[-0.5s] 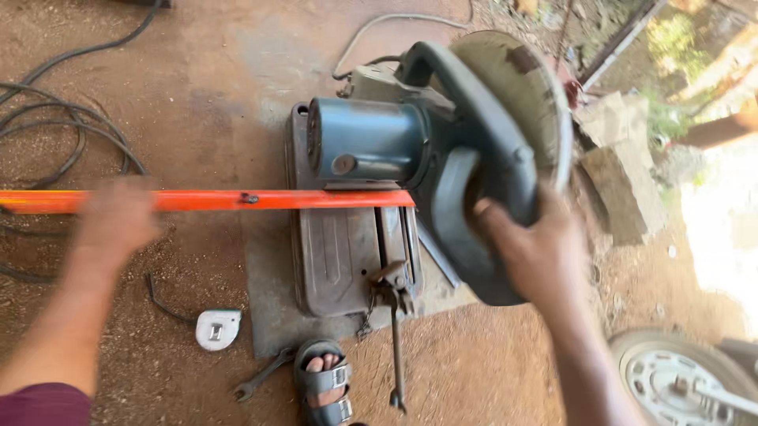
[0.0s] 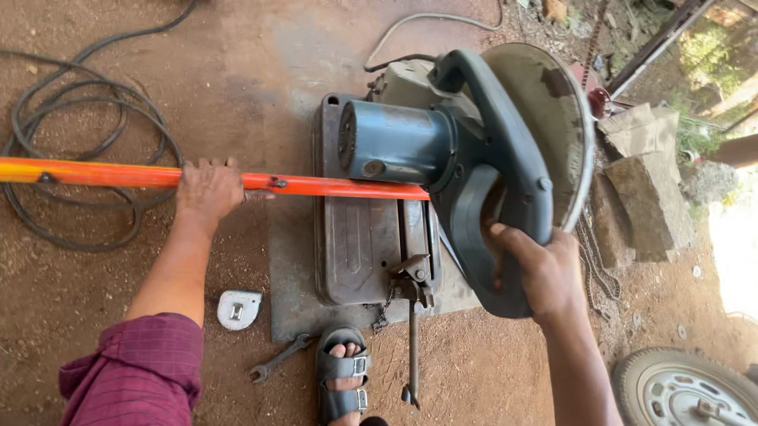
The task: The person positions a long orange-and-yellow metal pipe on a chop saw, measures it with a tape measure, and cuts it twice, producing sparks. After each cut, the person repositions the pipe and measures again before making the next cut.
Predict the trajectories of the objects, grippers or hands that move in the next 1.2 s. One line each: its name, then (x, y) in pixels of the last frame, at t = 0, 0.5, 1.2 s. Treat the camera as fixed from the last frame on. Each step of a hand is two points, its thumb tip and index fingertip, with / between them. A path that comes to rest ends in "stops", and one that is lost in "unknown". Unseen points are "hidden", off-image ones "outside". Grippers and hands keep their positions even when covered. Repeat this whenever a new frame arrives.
left hand: (254, 178)/(228, 167) (275, 202)/(229, 173) (278, 199)/(232, 169)

